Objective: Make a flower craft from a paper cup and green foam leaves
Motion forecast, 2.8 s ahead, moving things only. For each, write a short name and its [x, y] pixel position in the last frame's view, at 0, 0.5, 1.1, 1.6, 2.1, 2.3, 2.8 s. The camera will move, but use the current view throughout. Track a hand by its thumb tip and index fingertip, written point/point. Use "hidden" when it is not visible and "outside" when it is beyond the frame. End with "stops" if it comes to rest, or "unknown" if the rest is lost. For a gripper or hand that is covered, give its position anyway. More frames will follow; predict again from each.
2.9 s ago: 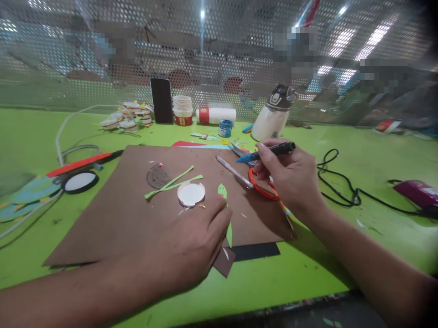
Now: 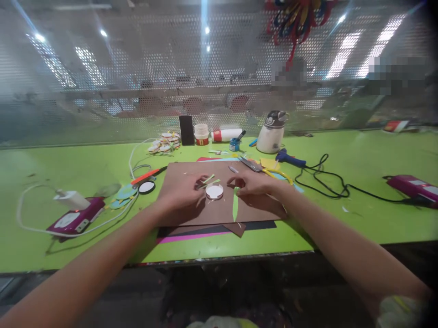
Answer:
green foam leaf with eyes: [235, 204] [231, 200] [229, 190] [212, 187] [204, 185] [203, 184] [209, 196]
long brown foam strip: [235, 229] [235, 229] [235, 229] [235, 229] [233, 227] [230, 227] [224, 245]
left hand: [205, 190]/[212, 178] [214, 197]/[218, 179] [213, 188]/[216, 176] [220, 184]/[216, 188] [207, 182]/[204, 183] [206, 184]/[206, 174] [212, 197]/[216, 193]
right hand: [233, 192]/[228, 185] [236, 189]/[225, 179] [235, 181]/[229, 171] [229, 193]/[226, 185] [245, 234]/[242, 235] [260, 222]/[251, 221] [264, 271]/[251, 272]

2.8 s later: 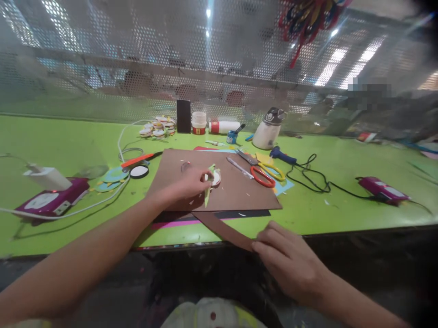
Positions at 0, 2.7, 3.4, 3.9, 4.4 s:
long brown foam strip: [224, 231] [195, 235] [194, 234] [194, 233] [197, 224]
red-handled scissors: [255, 170] [258, 253] [246, 254] [252, 252] [259, 251]
left hand: [213, 186]/[216, 182] [197, 263]/[204, 282] [195, 261]/[207, 278] [196, 263]/[205, 282] [174, 254]/[185, 263]
right hand: [263, 253]/[252, 255] [271, 265]/[253, 251] [257, 270]/[249, 268] unknown

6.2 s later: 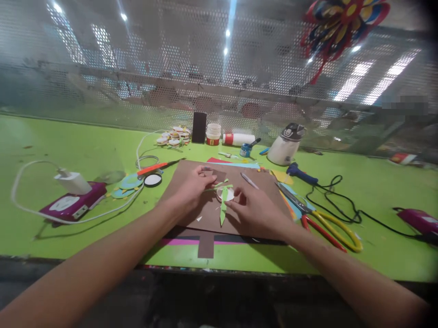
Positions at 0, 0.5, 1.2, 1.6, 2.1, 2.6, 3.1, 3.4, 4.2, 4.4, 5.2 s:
green foam leaf with eyes: [224, 206] [225, 200] [221, 186] [220, 186] [214, 184] [211, 181] [212, 183] [213, 186] [211, 181] [213, 182] [216, 185]
small brown foam piece: [216, 177] [213, 179] [216, 182] [224, 183] [220, 179] [218, 177] [219, 180] [222, 182] [219, 177] [221, 177] [224, 179]
blue hot glue gun: [300, 174] [300, 174] [300, 174] [300, 174] [300, 174] [300, 174] [298, 172] [296, 171] [299, 153] [267, 176] [267, 180]
left hand: [217, 176]/[213, 170] [212, 179]/[211, 169] [220, 181]/[219, 181] [225, 183]/[222, 184] [219, 181]/[215, 180] [216, 180]/[213, 177] [218, 180]/[214, 180] [220, 183]/[218, 181] [214, 178]/[214, 178] [217, 179]/[217, 179] [219, 180]/[218, 181]
right hand: [229, 201]/[234, 200] [224, 207]/[228, 191] [219, 189]/[229, 173] [219, 190]/[227, 174] [254, 169]/[252, 170] [267, 174]/[266, 170] [299, 169]/[300, 167] [293, 173]/[295, 169] [300, 152]/[289, 161] [267, 181]/[265, 189] [264, 185]/[261, 193]

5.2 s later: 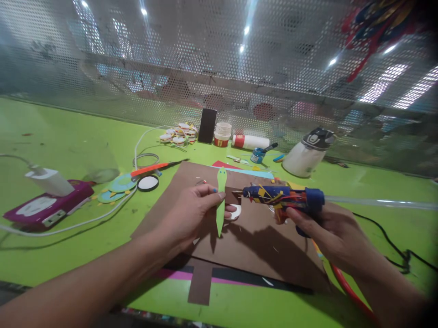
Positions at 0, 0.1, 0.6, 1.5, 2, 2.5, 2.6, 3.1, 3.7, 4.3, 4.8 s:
green foam leaf with eyes: [221, 201] [221, 201] [221, 201] [222, 203] [221, 203] [219, 202] [217, 198] [211, 186] [217, 197] [226, 206] [230, 208]
small brown foam piece: [232, 196] [233, 196] [233, 196] [233, 198] [233, 197] [232, 196] [229, 192] [224, 178] [229, 193] [238, 202] [241, 206]
blue hot glue gun: [287, 200] [288, 200] [289, 203] [290, 200] [290, 202] [292, 204] [297, 202] [307, 180] [286, 188] [297, 196] [297, 196]
left hand: [225, 196]/[224, 197] [225, 196]/[224, 198] [226, 196]/[224, 199] [228, 198]/[230, 199] [227, 198]/[229, 199] [225, 196]/[224, 197] [223, 193]/[222, 194] [219, 183]/[217, 182] [222, 193]/[222, 195] [236, 202]/[231, 204] [240, 205]/[231, 208]
right hand: [288, 211]/[281, 221] [287, 211]/[282, 222] [288, 217]/[287, 229] [290, 212]/[289, 229] [290, 214]/[290, 229] [293, 218]/[294, 233] [295, 213]/[295, 228] [298, 182]/[300, 179] [286, 191]/[286, 184] [242, 205]/[244, 212] [247, 201]/[242, 194]

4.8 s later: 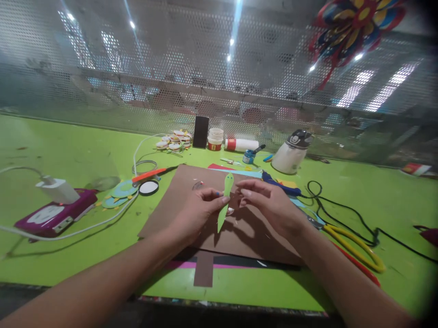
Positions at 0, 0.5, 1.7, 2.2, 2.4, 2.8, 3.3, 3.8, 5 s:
green foam leaf with eyes: [225, 201] [235, 200] [235, 208] [235, 207] [236, 207] [236, 208] [233, 204] [233, 201] [235, 209]
small brown foam piece: [234, 200] [237, 209] [239, 212] [239, 211] [240, 211] [240, 211] [236, 207] [230, 203] [231, 207]
left hand: [234, 198]/[227, 202] [235, 200]/[231, 207] [238, 201]/[234, 207] [239, 204]/[232, 207] [240, 205]/[230, 207] [242, 208]/[229, 210] [239, 202]/[228, 204] [233, 201]/[229, 204] [241, 210]/[233, 209]
right hand: [239, 194]/[235, 190] [244, 184]/[244, 190] [241, 192]/[242, 199] [241, 192]/[242, 198] [241, 192]/[241, 198] [240, 193]/[241, 200] [234, 202]/[233, 207] [233, 205]/[233, 209] [234, 202]/[240, 211]

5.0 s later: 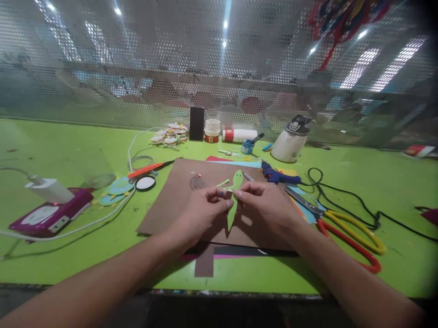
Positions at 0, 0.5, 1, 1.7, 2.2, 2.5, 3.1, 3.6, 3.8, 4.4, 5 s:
green foam leaf with eyes: [233, 200] [233, 199] [233, 199] [233, 198] [233, 196] [234, 194] [234, 192] [234, 193] [235, 194] [231, 201] [227, 192]
left hand: [239, 200]/[232, 200] [238, 200]/[231, 200] [237, 200]/[229, 200] [237, 200]/[230, 197] [236, 202]/[231, 201] [239, 206]/[232, 201] [241, 204]/[234, 200] [239, 205]/[234, 201] [241, 206]/[234, 201] [236, 192]/[232, 202] [232, 186]/[230, 198]
right hand: [231, 192]/[239, 202] [232, 192]/[237, 202] [231, 192]/[234, 200] [230, 197]/[236, 204] [231, 195]/[233, 201] [232, 194]/[236, 201] [232, 195]/[231, 199] [237, 187]/[238, 199] [237, 188]/[239, 197] [233, 193]/[235, 201] [224, 206]/[225, 213]

